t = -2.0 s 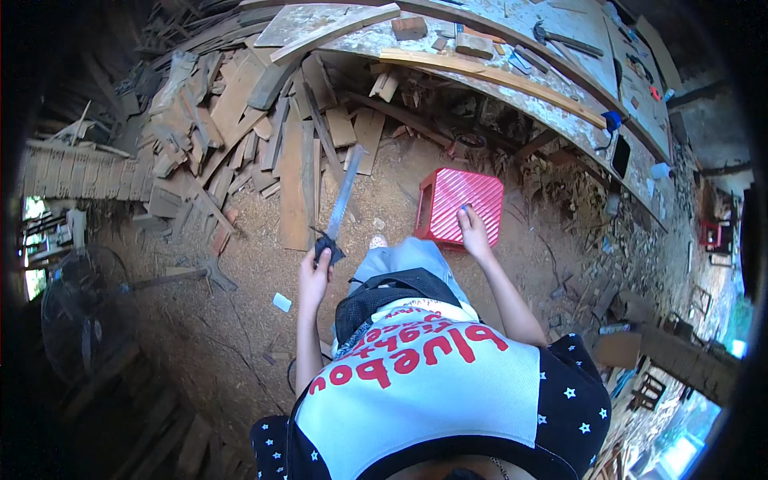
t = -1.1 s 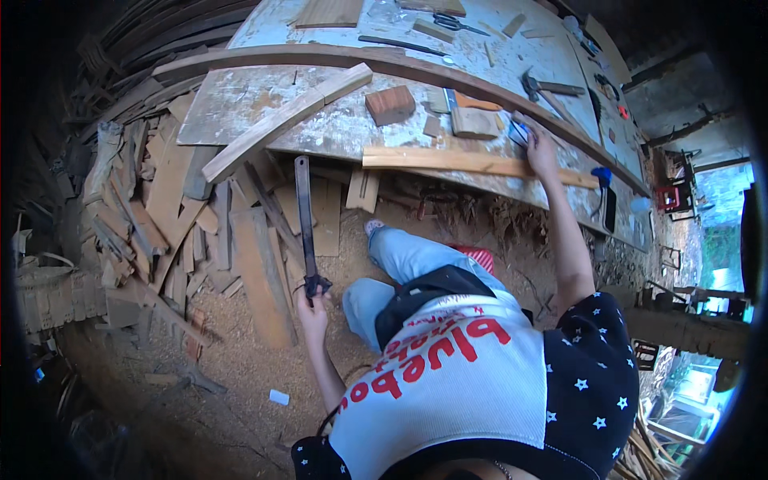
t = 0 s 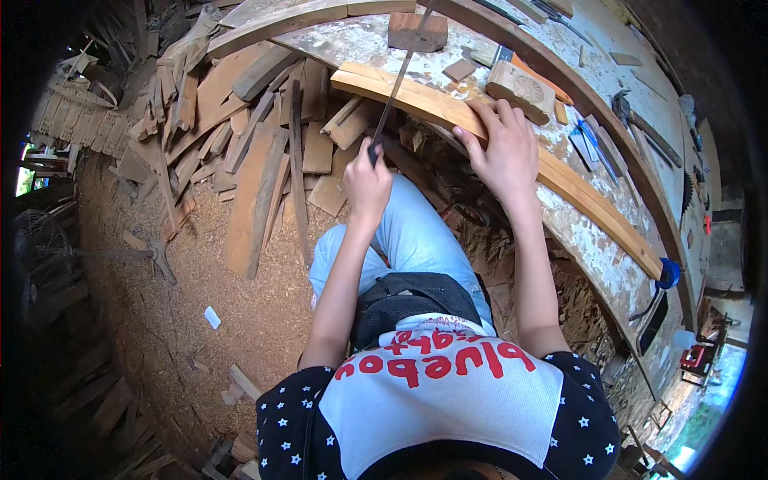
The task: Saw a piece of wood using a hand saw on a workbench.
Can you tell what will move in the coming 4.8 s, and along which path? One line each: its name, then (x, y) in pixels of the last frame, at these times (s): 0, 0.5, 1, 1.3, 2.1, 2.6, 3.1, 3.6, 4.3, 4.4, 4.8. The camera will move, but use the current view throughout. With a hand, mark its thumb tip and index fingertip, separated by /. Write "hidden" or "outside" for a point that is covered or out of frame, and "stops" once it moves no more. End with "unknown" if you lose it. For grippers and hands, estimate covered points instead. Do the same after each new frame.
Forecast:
hand saw with black handle: (397, 84) (394, 103) (389, 111) (389, 102) (400, 74) (386, 111) (393, 94) (401, 74) (390, 98) (399, 73) (402, 67)
left hand: (378, 149)/(378, 149) (379, 171)/(380, 171) (373, 164)/(373, 164) (370, 156)/(373, 158) (382, 135)/(383, 139) (371, 153)/(369, 154) (374, 147)/(376, 150) (384, 122)/(384, 128) (375, 156)/(373, 157) (382, 130)/(381, 137) (386, 121)/(384, 121)

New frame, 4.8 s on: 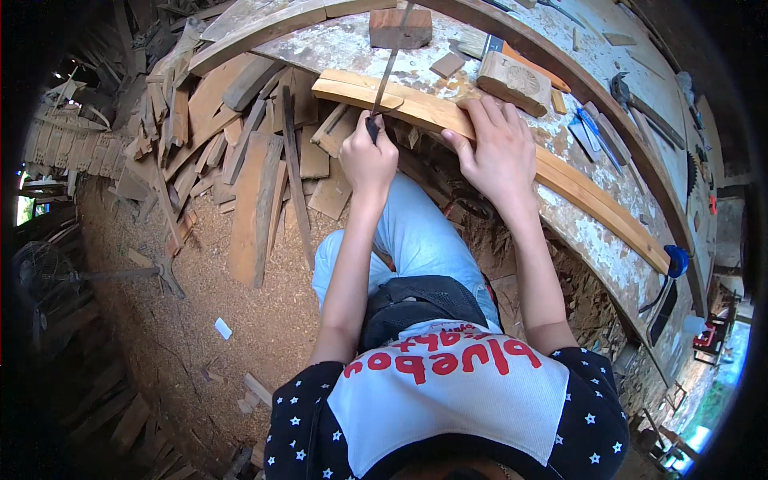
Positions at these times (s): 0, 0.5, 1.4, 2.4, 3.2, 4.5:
hand saw with black handle: (390, 66) (361, 87) (376, 86) (368, 121) (370, 123) (378, 114)
long light yellow wooden plank: (514, 145) (530, 159) (510, 152) (511, 146) (513, 145) (506, 145)
left hand: (377, 125)/(376, 124) (359, 152)/(358, 147) (365, 142)/(369, 141) (358, 163)/(363, 165) (363, 172)/(362, 170) (370, 172)/(371, 171)

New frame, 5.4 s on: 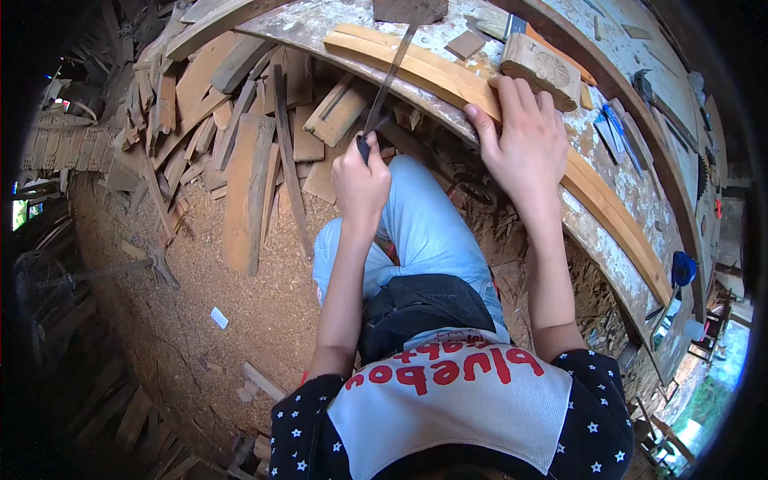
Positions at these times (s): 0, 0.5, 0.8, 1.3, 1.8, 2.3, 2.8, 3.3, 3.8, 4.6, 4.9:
hand saw with black handle: (389, 80) (383, 88) (378, 107) (304, 166) (372, 83) (375, 93) (371, 96) (360, 124) (369, 78) (370, 82) (360, 133)
long light yellow wooden plank: (534, 134) (530, 137) (525, 148) (530, 157) stops
left hand: (368, 141)/(371, 148) (360, 140)/(359, 160) (359, 174)/(366, 189) (319, 225)/(331, 236) (364, 159)/(366, 178) (366, 153)/(369, 152) (362, 170)/(365, 172) (357, 176)/(360, 178) (361, 150)/(365, 154) (364, 156)/(366, 160) (354, 181)/(356, 183)
right hand: (471, 108)/(500, 93) (470, 114)/(499, 92) (442, 127)/(475, 96) (421, 124)/(455, 96) (420, 124)/(453, 96) (420, 121)/(455, 93) (420, 120)/(456, 93) (416, 122)/(452, 98) (415, 124)/(450, 97) stops

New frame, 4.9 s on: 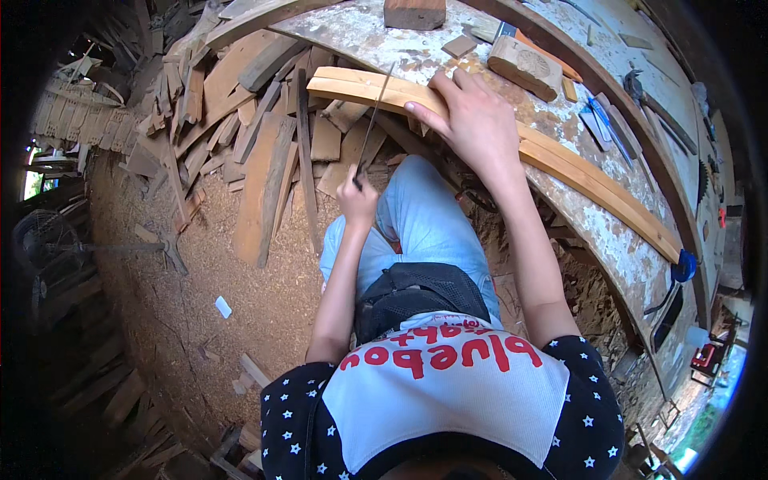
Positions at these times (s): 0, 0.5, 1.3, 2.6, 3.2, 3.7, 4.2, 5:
hand saw with black handle: (372, 122) (375, 122) (370, 142) (366, 111) (370, 105) (381, 87) (368, 131) (381, 133)
left hand: (364, 164)/(366, 167) (368, 166)/(371, 168) (358, 188)/(358, 191) (365, 171)/(371, 194) (366, 165)/(370, 184) (368, 139)/(369, 159) (354, 171)/(357, 169) (361, 186)/(362, 181)

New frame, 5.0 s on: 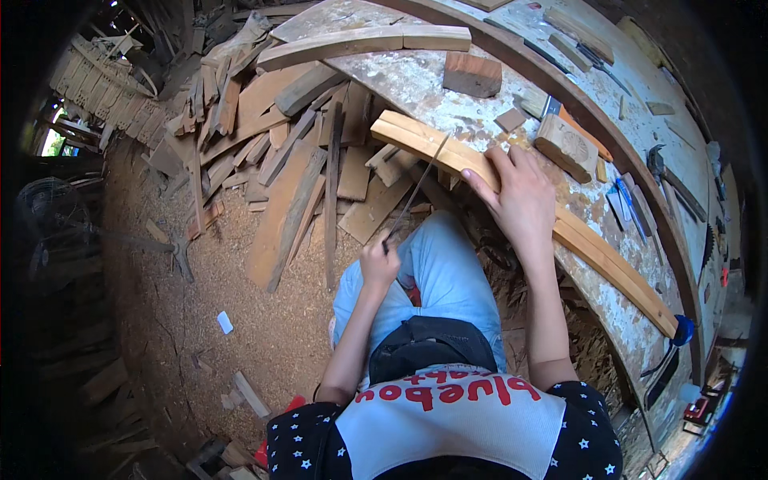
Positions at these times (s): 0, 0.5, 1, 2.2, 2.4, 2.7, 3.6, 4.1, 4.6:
hand saw with black handle: (416, 190) (436, 141) (437, 124) (406, 198) (430, 156) (411, 182) (430, 140) (432, 126) (415, 166)
left hand: (391, 239)/(392, 234) (409, 199)/(412, 203) (414, 194)/(416, 193) (394, 238)/(397, 235) (409, 210)/(411, 211) (399, 220)/(402, 218) (410, 195)/(410, 194) (414, 188)/(413, 189) (407, 212)/(408, 211)

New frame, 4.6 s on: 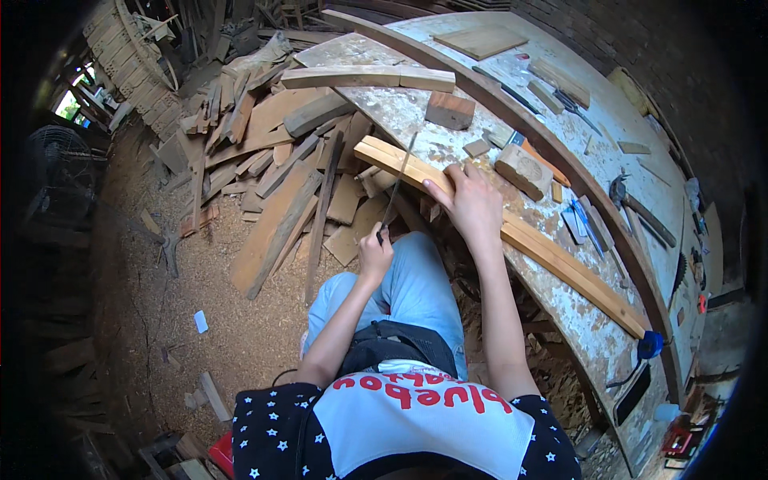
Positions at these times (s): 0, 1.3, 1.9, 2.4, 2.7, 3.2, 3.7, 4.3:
hand saw with black handle: (397, 185) (417, 180) (410, 187) (397, 201) (411, 180) (416, 176) (417, 185) (428, 180)
long light yellow wooden plank: (508, 226) (501, 220) (501, 221) (502, 223) (502, 219) (505, 221) (509, 212) (502, 210)
left hand: (385, 224)/(386, 224) (397, 222)/(396, 219) (388, 222)/(387, 219) (379, 227)/(380, 225) (388, 218)/(389, 215) (396, 213)/(396, 213) (396, 227)/(395, 224) (401, 223)/(399, 214)
right hand: (428, 185)/(452, 180) (437, 183)/(460, 175) (435, 184)/(459, 176) (434, 184)/(458, 178) (434, 183)/(458, 178) (435, 187)/(460, 179) (444, 170)/(467, 163) (447, 169)/(469, 162)

